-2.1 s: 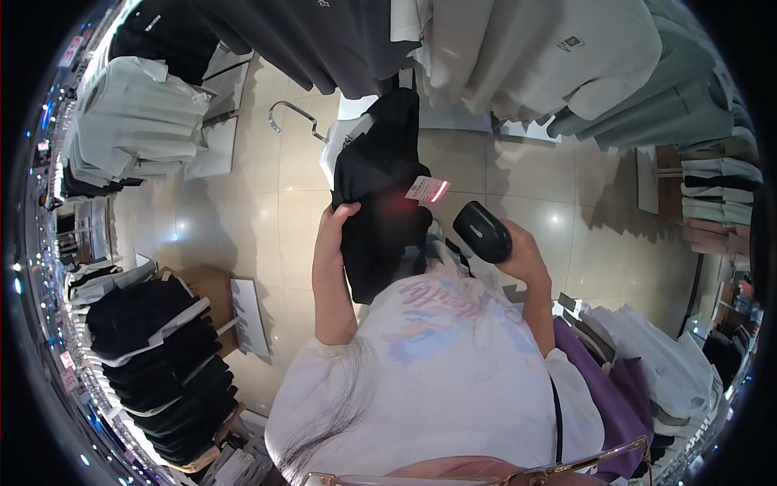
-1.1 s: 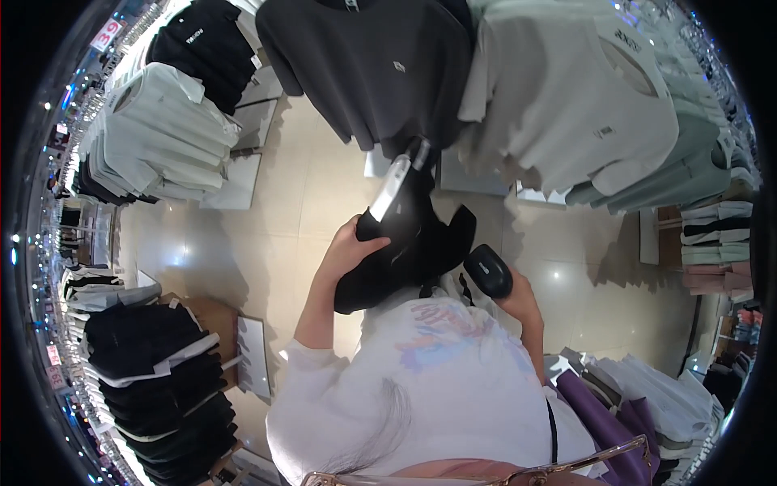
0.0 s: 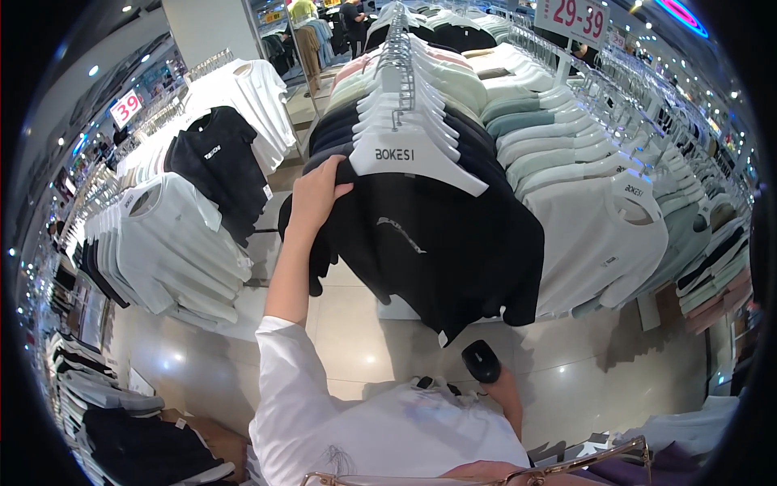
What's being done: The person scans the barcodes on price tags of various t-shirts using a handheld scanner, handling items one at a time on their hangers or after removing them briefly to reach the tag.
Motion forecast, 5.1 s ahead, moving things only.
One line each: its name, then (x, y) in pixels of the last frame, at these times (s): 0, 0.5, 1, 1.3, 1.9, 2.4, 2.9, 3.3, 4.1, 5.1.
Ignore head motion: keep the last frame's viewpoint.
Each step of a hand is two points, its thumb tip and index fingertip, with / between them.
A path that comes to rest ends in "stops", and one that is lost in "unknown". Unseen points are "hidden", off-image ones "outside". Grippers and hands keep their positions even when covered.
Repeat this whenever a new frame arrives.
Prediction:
black handheld barcode scanner: (481, 361) (507, 377) (552, 435) (553, 447) (593, 406) (602, 423) (638, 430) (621, 442) (641, 412) (682, 414)
black t-shirt with slim logo: (419, 249) (407, 264) stops
white t-shirt with small print: (692, 431) (692, 431) (692, 431) (692, 431) (692, 431) (692, 431) (692, 431) (692, 431) (706, 431) (725, 373)
left hand: (350, 182)/(341, 157) (333, 194)/(326, 177) (508, 380)/(513, 372) (544, 413)/(549, 408) (572, 361)/(576, 358) (588, 374)/(589, 374) (635, 385)/(638, 382) (699, 408)/(705, 408) unknown
right hand: (482, 380)/(489, 362) (507, 396)/(514, 379) (546, 450)/(553, 446) (546, 460)/(555, 454) (586, 415)/(594, 412) (597, 424)/(599, 429) (635, 430)/(634, 433) (624, 434)/(617, 443) (644, 401)/(637, 408) (683, 403)/(681, 410)

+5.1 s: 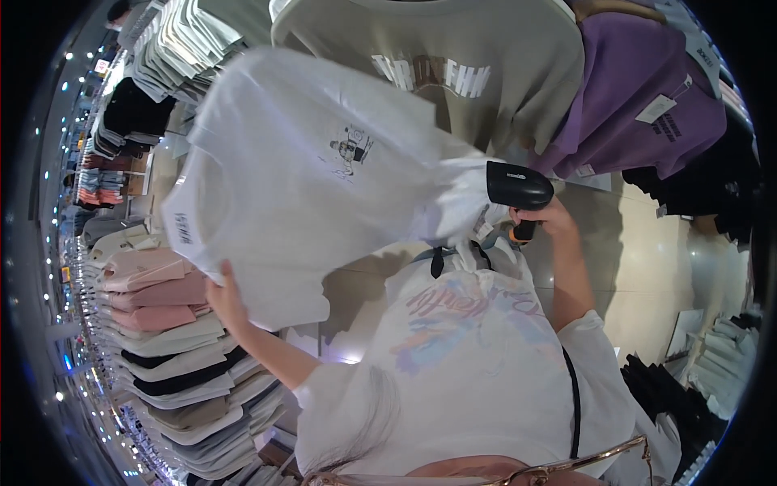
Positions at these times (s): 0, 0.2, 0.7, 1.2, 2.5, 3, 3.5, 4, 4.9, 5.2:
black handheld barcode scanner: (518, 188) (510, 207) (505, 309) (588, 288) (482, 292) (471, 288) (491, 267) (512, 213) (467, 276) (480, 302)
white t-shirt with small print: (316, 182) (360, 217) (505, 227) (482, 290) (394, 267) (388, 254) (372, 210) (417, 84) (435, 64) (437, 81)
left hand: (225, 258)/(231, 262) (327, 269)/(314, 259) (485, 309)/(479, 284) (473, 272)/(465, 266) (364, 267)/(381, 259) (365, 256)/(380, 251) (345, 214)/(346, 194) (329, 47)/(302, 35) outside (399, 108)/(391, 87)
right hand: (521, 217)/(514, 199) (521, 239)/(502, 213) (536, 331)/(503, 306) (585, 316)/(589, 295) (493, 315)/(496, 289) (487, 309)/(485, 282) (501, 291)/(506, 271) (521, 235)/(523, 210) (462, 299)/(478, 282) (470, 323)/(487, 312)

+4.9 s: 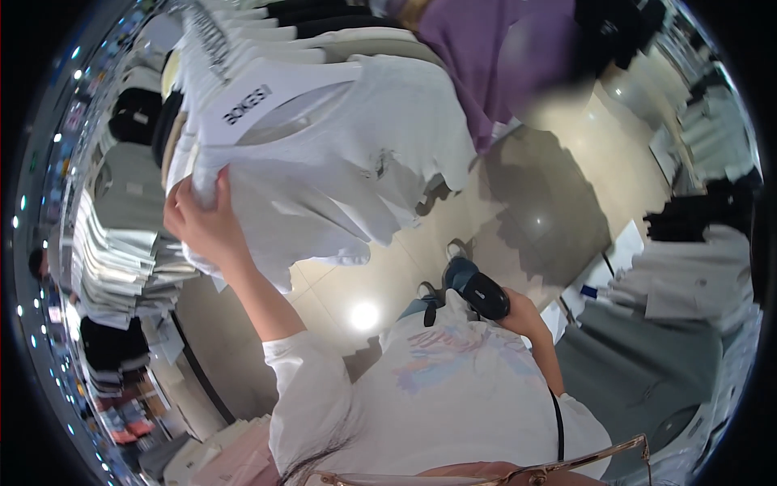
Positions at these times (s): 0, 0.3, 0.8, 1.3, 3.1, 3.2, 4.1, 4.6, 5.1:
black handheld barcode scanner: (484, 295) (510, 304) (583, 255) (582, 218) (618, 162) (619, 187) (589, 201) (614, 197) (608, 172)
white t-shirt with small print: (340, 170) (449, 182) stops
purple t-shirt: (498, 61) (498, 61) (498, 61) (484, 48) (566, 218) (560, 223) (548, 292) (543, 213) (558, 234)
left hand: (223, 172)/(190, 176) (336, 220)/(317, 209) (483, 171)/(483, 158) (446, 2)/outside (605, 245)/(584, 258) (604, 244)/(581, 258) (548, 294)/(547, 283) (577, 242)/(565, 237) (565, 241)/(562, 233)
right hand: (495, 314)/(496, 292) (515, 324)/(521, 305) (585, 270)/(588, 257) (586, 234)/(587, 221) (633, 168)/(608, 168) (632, 189)/(609, 195) (607, 210)/(592, 202) (629, 205)/(601, 191) (624, 184)/(602, 170)

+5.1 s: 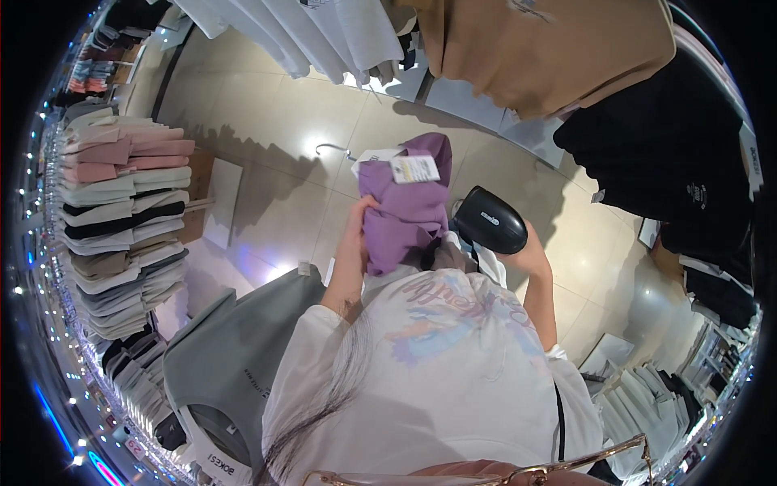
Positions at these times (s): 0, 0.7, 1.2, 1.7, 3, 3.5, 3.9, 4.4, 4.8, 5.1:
black handheld barcode scanner: (490, 220) (514, 241) (542, 236) (562, 231) (549, 191) (548, 287) (583, 268) (620, 226) (641, 277) (660, 279)
purple t-shirt: (403, 207) (407, 209) (421, 210) (488, 117) (576, 16) stops
black t-shirt with round text logo: (657, 148) (657, 148) (657, 148) (657, 148) (657, 148) (657, 148) (667, 145) (692, 190) (626, 146) (590, 188)
left hand: (377, 202)/(392, 200) (389, 207)/(397, 196) (423, 203)/(420, 184) (452, 87)/(446, 58) outside (692, 98)/(705, 89) unknown
right hand: (490, 251)/(489, 210) (527, 263)/(526, 239) (546, 256)/(551, 236) (567, 248)/(571, 231) (547, 207)/(554, 201) (539, 296)/(548, 292) (578, 278)/(584, 275) (614, 239)/(622, 231) (641, 275)/(640, 270) (655, 299)/(655, 277)

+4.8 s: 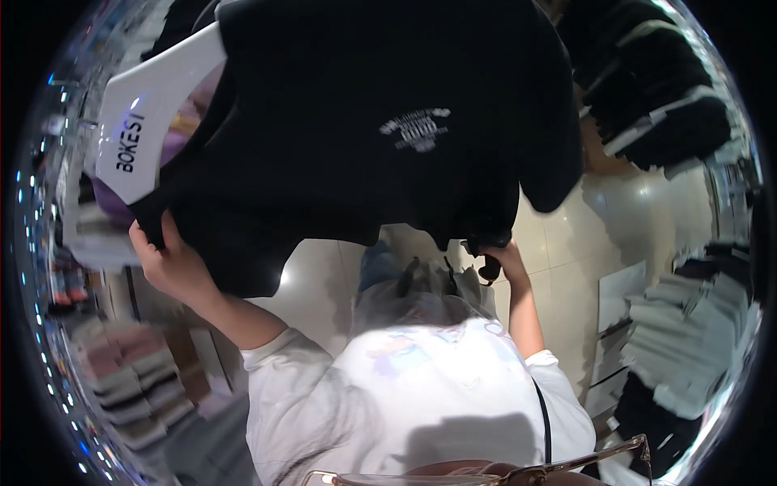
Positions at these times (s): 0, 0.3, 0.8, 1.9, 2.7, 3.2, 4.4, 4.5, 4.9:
black handheld barcode scanner: (488, 249) (463, 252) (336, 370) (311, 358) (414, 302) (451, 271) (366, 227) (368, 227) (413, 221)
black t-shirt with round text logo: (364, 146) (363, 220) (318, 276) (333, 372) (363, 313) (354, 262) (356, 121) (359, 120) (333, 118)
left hand: (163, 207)/(148, 210) (297, 351)/(279, 345) (353, 373)/(336, 352) (298, 387)/(302, 381) (341, 315)/(337, 312) (338, 309)/(318, 289) (255, 73)/(241, 49) (257, 69)/(244, 47) (260, 90)/(213, 84)
right hand: (483, 249)/(482, 242) (475, 280)/(452, 255) (367, 378)/(332, 371) (326, 358)/(307, 349) (432, 312)/(421, 294) (466, 285)/(459, 268) (374, 243)/(379, 224) (373, 241)/(378, 224) (426, 237)/(420, 218)

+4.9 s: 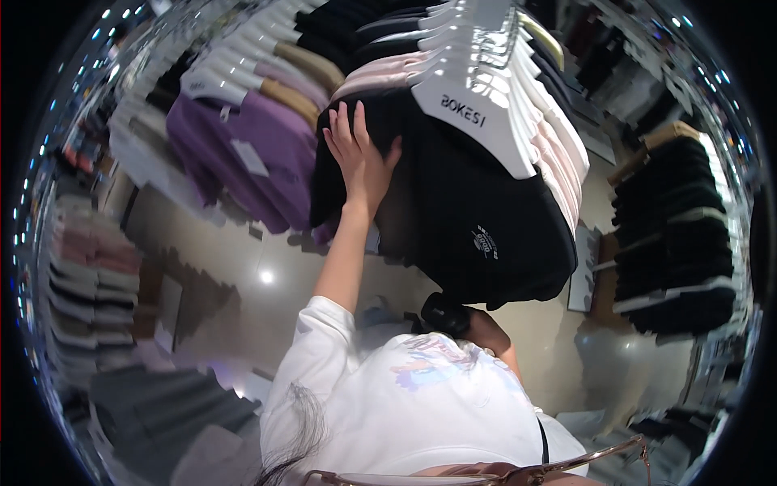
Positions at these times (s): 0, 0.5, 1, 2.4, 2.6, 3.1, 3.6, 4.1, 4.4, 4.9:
black handheld barcode scanner: (446, 315) (426, 309) (336, 342) (191, 335) (188, 335) (180, 349) (162, 352) (183, 323) (192, 329) (191, 300)
gray-green t-shirt: (164, 407) (164, 407) (164, 407) (165, 430) (163, 429) (120, 397) (211, 384) (241, 340) (250, 314) (279, 317)
left hand: (396, 142)/(366, 111) (387, 427)/(383, 429) (361, 399)/(358, 400) (144, 466)/(140, 476) (144, 469)/(139, 477) (116, 445)/(119, 459) (163, 365)/(171, 371) (204, 306)/(222, 321) (223, 310)/(237, 318) (245, 324)/(260, 323)
right hand: (451, 333)/(451, 314) (442, 322)/(435, 306) (356, 348)/(346, 337) (196, 329)/(193, 329) (192, 328)/(188, 330) (176, 335)/(177, 349) (159, 336)/(165, 347) (175, 304)/(188, 329) (181, 308)/(196, 331) (182, 288)/(186, 303)

